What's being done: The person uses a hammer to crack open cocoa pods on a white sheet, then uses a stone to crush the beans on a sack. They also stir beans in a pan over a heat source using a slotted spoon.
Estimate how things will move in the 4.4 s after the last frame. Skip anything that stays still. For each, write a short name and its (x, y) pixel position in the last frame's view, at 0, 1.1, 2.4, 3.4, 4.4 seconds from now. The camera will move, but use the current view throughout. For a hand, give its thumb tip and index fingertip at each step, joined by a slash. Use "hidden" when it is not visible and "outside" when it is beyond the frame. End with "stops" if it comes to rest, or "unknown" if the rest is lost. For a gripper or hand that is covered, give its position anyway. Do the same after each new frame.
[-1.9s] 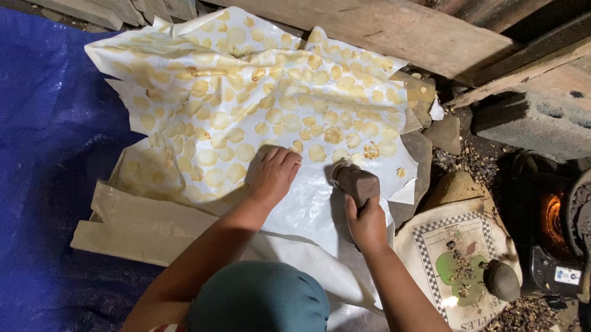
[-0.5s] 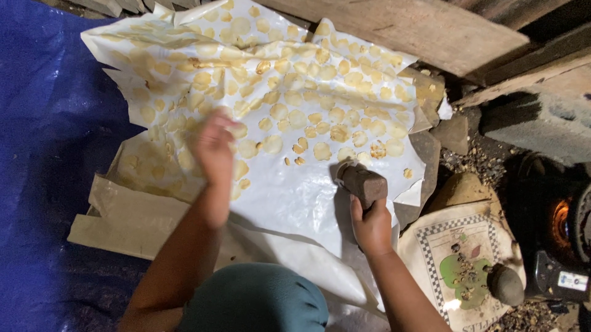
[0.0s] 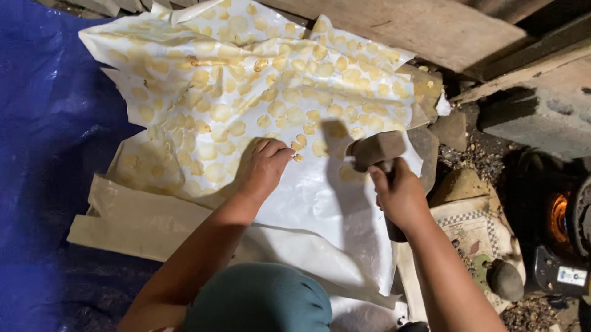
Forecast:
metal hammer with square head: (383, 166) (415, 179) (328, 173) (303, 164) (317, 140)
left hand: (294, 155)/(295, 153) (330, 164)/(335, 143) (279, 157)/(279, 150) (258, 147)/(256, 133) (259, 163)/(250, 138)
right hand: (371, 169)/(383, 178) (392, 186)/(379, 202) (319, 185)/(338, 185) (297, 181)/(317, 173) (291, 162)/(300, 178)

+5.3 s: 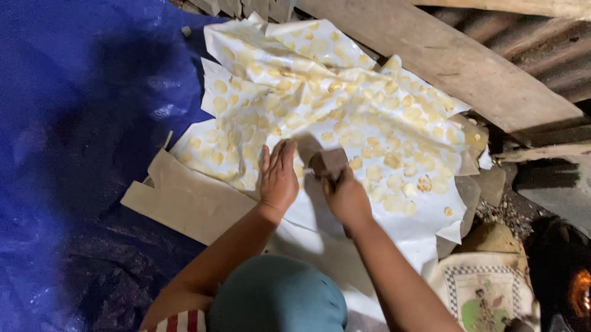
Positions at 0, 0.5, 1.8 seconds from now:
metal hammer with square head: (332, 170) (350, 192) (400, 208)
left hand: (289, 165)/(294, 143) (288, 167)/(296, 147) (368, 197)/(373, 171)
right hand: (325, 183)/(341, 181) (345, 207)/(358, 206) (390, 228)/(408, 219)

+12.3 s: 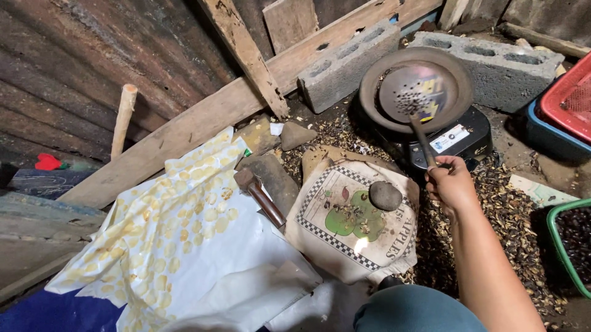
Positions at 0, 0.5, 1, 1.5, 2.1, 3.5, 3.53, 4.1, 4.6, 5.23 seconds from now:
round grey stone: (385, 196) (385, 196) (385, 196) (385, 196) (385, 196) (366, 205) (365, 207) (354, 205) (362, 206) (349, 199)
handful of dark roasted beans: hidden hidden hidden (357, 150) hidden (341, 212) (342, 213) (333, 213) (341, 210) (325, 211)
right hand: (432, 168)/(439, 160) (440, 170)/(443, 163) (447, 173)/(450, 164) (445, 187)/(447, 169) (338, 219)/(324, 208) (360, 210)/(371, 199) (359, 210)/(370, 200) (351, 214)/(355, 196) (355, 208)/(365, 197) (347, 205)/(353, 190)

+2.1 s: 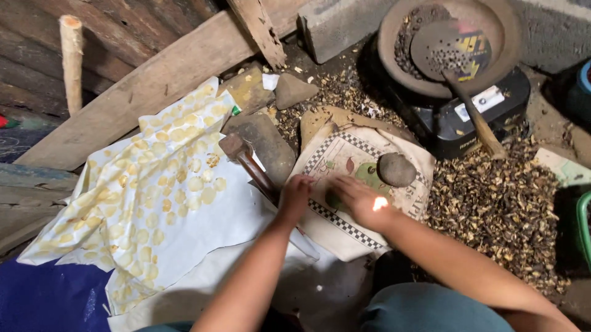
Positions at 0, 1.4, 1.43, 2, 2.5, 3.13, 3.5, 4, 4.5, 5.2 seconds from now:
round grey stone: (396, 170) (379, 179) (377, 182) (365, 178) (374, 180) (360, 171) (352, 169) (343, 173) (371, 159) (376, 157)
handful of dark roasted beans: hidden (347, 184) (347, 185) (338, 185) (347, 182) (329, 184) (335, 185) (344, 187) (353, 188) (351, 182)
left hand: (308, 179)/(315, 181) (346, 189)/(346, 182) (347, 189)/(346, 182) (336, 190)/(337, 181) (346, 187)/(341, 179) (328, 189)/(327, 182) (335, 194)/(319, 171) (336, 196)/(321, 171) (337, 197)/(322, 172) (347, 188)/(341, 179)
right hand: (346, 198)/(330, 184) (371, 186)/(384, 172) (370, 185)/(383, 173) (360, 189)/(365, 168) (364, 183)/(376, 170) (355, 179)/(363, 161) (352, 186)/(355, 165) (338, 180)/(342, 166) (376, 176)/(364, 146) (357, 200)/(356, 197)

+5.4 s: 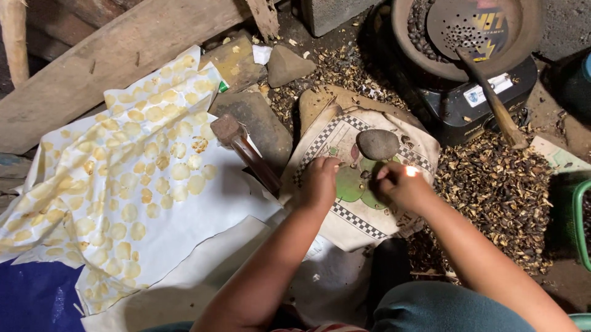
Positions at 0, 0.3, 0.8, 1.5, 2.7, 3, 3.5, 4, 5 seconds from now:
metal hammer with square head: (242, 150) (242, 150) (242, 150) (248, 143) (216, 148) (213, 152) (208, 152) (224, 178) (207, 163)
left hand: (337, 172)/(337, 166) (346, 177)/(347, 175) (360, 196)/(349, 198) (182, 180)/(180, 172) (175, 187)/(167, 179) (174, 192)/(168, 185) (208, 185)/(207, 177) (174, 190)/(161, 177) (199, 197)/(186, 180)
right hand: (383, 187)/(382, 180) (387, 186)/(383, 178) (384, 182)/(380, 175) (250, 159)/(266, 132) (215, 162)/(236, 152) (211, 165)/(230, 155) (202, 171)/(223, 162) (223, 191)/(241, 180) (210, 182)/(226, 180)

